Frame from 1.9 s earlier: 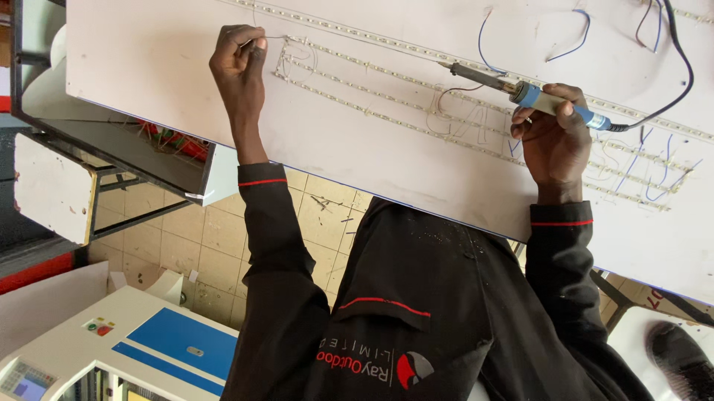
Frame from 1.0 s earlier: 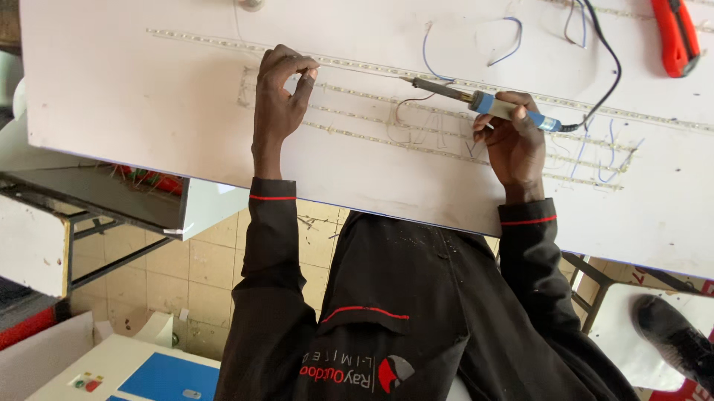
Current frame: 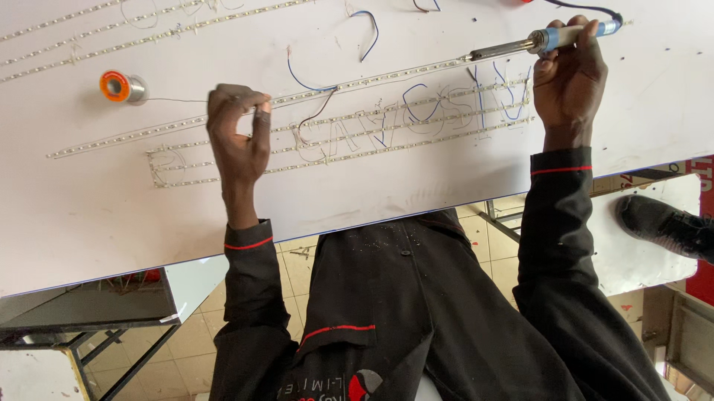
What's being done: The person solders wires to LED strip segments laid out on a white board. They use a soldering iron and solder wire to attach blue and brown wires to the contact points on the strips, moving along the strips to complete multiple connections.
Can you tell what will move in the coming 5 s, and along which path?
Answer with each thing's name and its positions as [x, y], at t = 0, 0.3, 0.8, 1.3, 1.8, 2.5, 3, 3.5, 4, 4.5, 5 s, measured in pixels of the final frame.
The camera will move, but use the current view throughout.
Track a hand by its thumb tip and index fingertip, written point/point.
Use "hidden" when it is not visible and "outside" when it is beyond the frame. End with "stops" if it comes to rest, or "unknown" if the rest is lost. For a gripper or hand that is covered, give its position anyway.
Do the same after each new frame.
blue-handled soldering iron: [547, 40] [543, 55] [529, 30] [546, 46] [561, 42] [577, 28] [576, 28] [572, 30] stops
orange solder spool: [123, 88] [123, 88] [141, 88] [171, 105] [181, 93] [243, 87] [257, 82] stops
thin solder wire strand: [271, 102] [274, 104] [332, 94] [349, 96] [384, 100] [484, 95] [504, 99] stops
left hand: [261, 102]/[269, 102] [267, 102]/[270, 103] [327, 104]/[332, 97] [341, 103]/[349, 100] [365, 116]/[383, 106] [471, 105]/[478, 108] [487, 106]/[494, 110] stops
right hand: [591, 24]/[574, 21] [583, 29]/[568, 35] outside/[556, 9] [582, 14]/[569, 26] [588, 2]/[577, 13] outside outside outside outside outside outside

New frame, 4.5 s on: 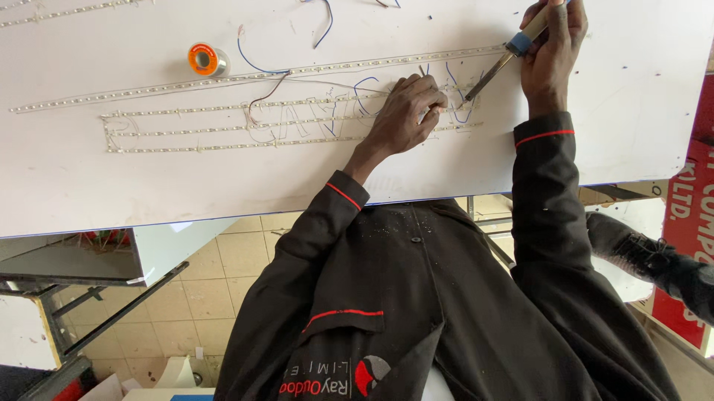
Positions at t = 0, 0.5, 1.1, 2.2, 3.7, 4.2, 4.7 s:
right hand: outside/[544, 9] outside/[541, 7] outside/[550, 14] outside/[549, 24] [560, 0]/[543, 18] [561, 6]/[547, 24] [564, 8]/[556, 21]

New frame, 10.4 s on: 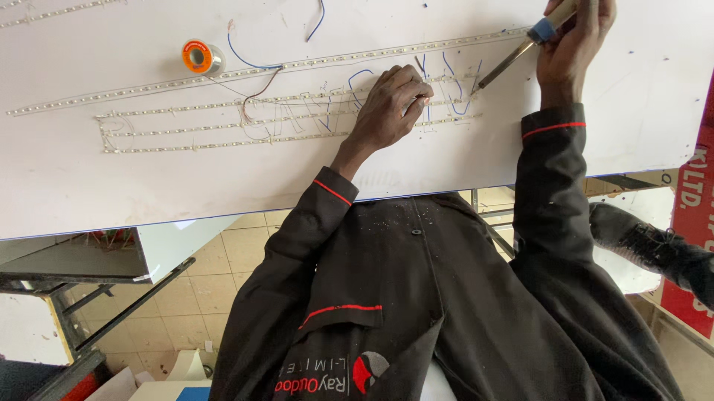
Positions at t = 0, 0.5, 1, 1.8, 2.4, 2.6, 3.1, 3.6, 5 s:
blue-handled soldering iron: [543, 30] [551, 21] [558, 12] [549, 49] [557, 39] [548, 27] [539, 25] [536, 31] [531, 31]
thin solder wire strand: [434, 95] [426, 85] [426, 86] [430, 96] [327, 110] stops
left hand: [422, 96]/[427, 100] [421, 92]/[424, 94] [416, 91]/[425, 89] [424, 101]/[423, 103] [402, 110]/[405, 85] [275, 103]/[273, 85] [137, 138]/[105, 132] [138, 138]/[107, 135] [172, 135]/[140, 133]

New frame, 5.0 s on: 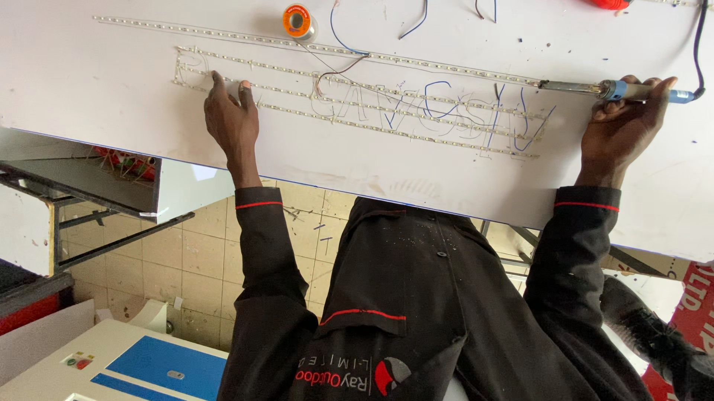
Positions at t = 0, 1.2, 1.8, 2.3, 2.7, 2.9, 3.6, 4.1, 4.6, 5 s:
blue-handled soldering iron: [616, 90] outside outside outside outside [327, 0] [362, 12] [391, 8] [408, 6] [351, 11]
orange solder spool: [298, 22] [298, 22] [305, 34] [175, 4] [175, 11] stops
thin solder wire strand: [402, 102] hidden hidden hidden hidden hidden [321, 78] [344, 71] [274, 70] [182, 63]
left hand: [243, 84]/[213, 73] [251, 92]/[229, 78] [314, 52]/[301, 7] [205, 19]/outside [302, 80]/[306, 76] [313, 89]/[317, 77] [331, 88]/[330, 79] [348, 82]/[352, 71] [287, 76]/[288, 64] [212, 62]/[214, 68]
right hand: [672, 80]/[647, 86] outside outside outside [371, 0]/outside [357, 1]/outside [395, 11]/outside [426, 6]/outside [442, 4]/outside [379, 4]/outside

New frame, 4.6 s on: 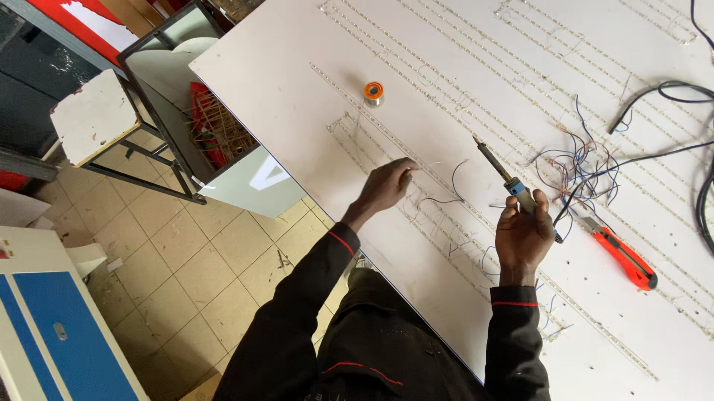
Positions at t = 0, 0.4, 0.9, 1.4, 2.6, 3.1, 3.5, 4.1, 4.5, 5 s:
blue-handled soldering iron: [518, 192] [479, 169] [472, 148] [430, 129] [422, 142] [422, 142] [418, 143] [396, 136] [404, 133] [406, 136]
thin solder wire strand: [417, 168] [372, 132] [388, 80] [337, 75] [352, 99] [347, 101] [333, 100] [323, 96] [331, 106] [329, 111]
left hand: [409, 174]/[415, 168] [370, 134]/[367, 137] [381, 86]/[379, 86] [331, 77]/[335, 80] [354, 120]/[348, 99] [346, 102]/[344, 105] [330, 95]/[329, 105] [321, 96]/[321, 97] [328, 107]/[325, 108] [327, 110]/[324, 111]
right hand: [541, 206]/[537, 193] [500, 178]/[495, 167] [485, 164]/[485, 151] [435, 139]/[443, 132] [434, 143]/[433, 141] [434, 144]/[433, 141] [432, 144]/[432, 142] [404, 140]/[409, 138] [415, 137]/[418, 137] [415, 141]/[419, 140]

